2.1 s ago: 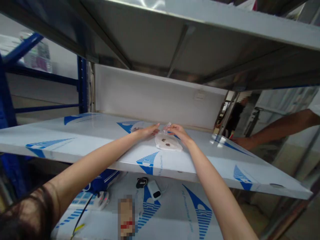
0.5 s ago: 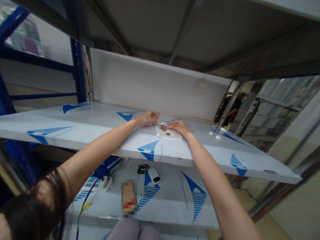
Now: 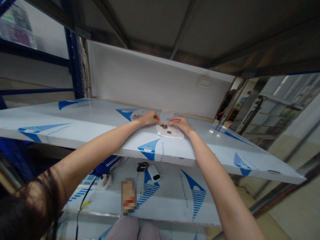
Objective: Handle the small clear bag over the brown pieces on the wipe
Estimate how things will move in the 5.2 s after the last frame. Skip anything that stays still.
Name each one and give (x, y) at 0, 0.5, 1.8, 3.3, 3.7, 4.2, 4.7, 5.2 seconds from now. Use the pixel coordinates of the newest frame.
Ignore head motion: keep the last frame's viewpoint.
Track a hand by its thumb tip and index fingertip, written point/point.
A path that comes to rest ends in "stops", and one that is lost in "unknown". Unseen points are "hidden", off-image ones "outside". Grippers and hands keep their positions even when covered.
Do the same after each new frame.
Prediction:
small clear zip bag: (166, 118) (167, 115) (166, 120) (186, 123) (184, 121) hidden hidden hidden
small clear zip bag: hidden hidden hidden (142, 120) (139, 116) (167, 120) stops
left hand: (160, 123)/(159, 124) (161, 120)/(161, 121) (162, 123)/(162, 126) (137, 121)/(139, 121) (135, 111)/(134, 112) (167, 116)/(164, 119) (170, 121)/(167, 124) (164, 117)/(163, 121)
right hand: (169, 124)/(169, 122) (170, 122)/(170, 121) (167, 123)/(167, 121) (188, 121)/(192, 120) (184, 120)/(184, 120) (170, 114)/(166, 119) (166, 118)/(166, 122) (172, 122)/(170, 125)

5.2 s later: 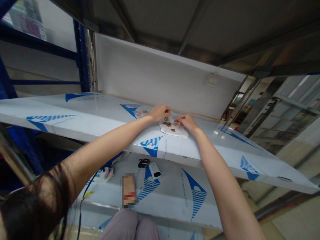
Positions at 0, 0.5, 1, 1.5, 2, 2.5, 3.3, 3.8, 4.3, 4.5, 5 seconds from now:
small clear zip bag: (171, 118) (172, 117) (171, 113) (170, 113) (172, 114) (174, 113) (173, 113) (174, 112) (176, 111) (173, 116) (177, 112)
left hand: (169, 114)/(168, 118) (173, 111)/(171, 112) (167, 113)/(168, 114) (167, 111)/(166, 110) (169, 112)/(169, 108) (167, 115)/(167, 116) (167, 117)/(168, 117) (166, 118)/(167, 119) (168, 118)/(169, 119) (169, 118)/(169, 120) (171, 119)/(170, 121)
right hand: (176, 119)/(174, 123) (175, 116)/(171, 117) (177, 113)/(172, 112) (175, 117)/(174, 116) (174, 124)/(173, 122) (174, 123)/(173, 122) (174, 122)/(173, 122) (174, 120)/(175, 120) unknown

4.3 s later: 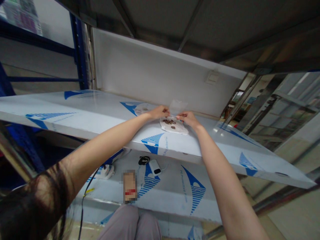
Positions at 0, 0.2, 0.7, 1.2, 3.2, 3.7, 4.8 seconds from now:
small clear zip bag: (177, 109) (173, 114) (177, 109) (176, 112) (189, 119) hidden hidden
small clear zip bag: hidden hidden hidden hidden (149, 113) (161, 110) (174, 115)
left hand: (168, 115)/(170, 116) (169, 116)/(169, 117) (171, 116)/(171, 119) (172, 118)/(170, 121) (150, 111)/(146, 107) (159, 106)/(158, 105) (174, 117)/(172, 117)

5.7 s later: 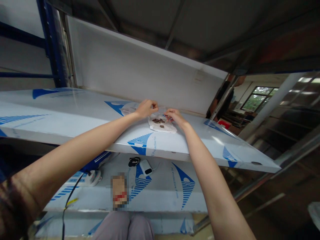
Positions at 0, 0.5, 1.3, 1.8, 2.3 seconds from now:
left hand: (158, 109)/(157, 111) (162, 113)/(158, 116) (155, 108)/(155, 107) (153, 106)/(154, 103) (156, 112)/(156, 110)
right hand: (165, 115)/(166, 116) (165, 114)/(159, 113) (171, 107)/(162, 107) (163, 116)/(162, 117) (164, 118)/(163, 119)

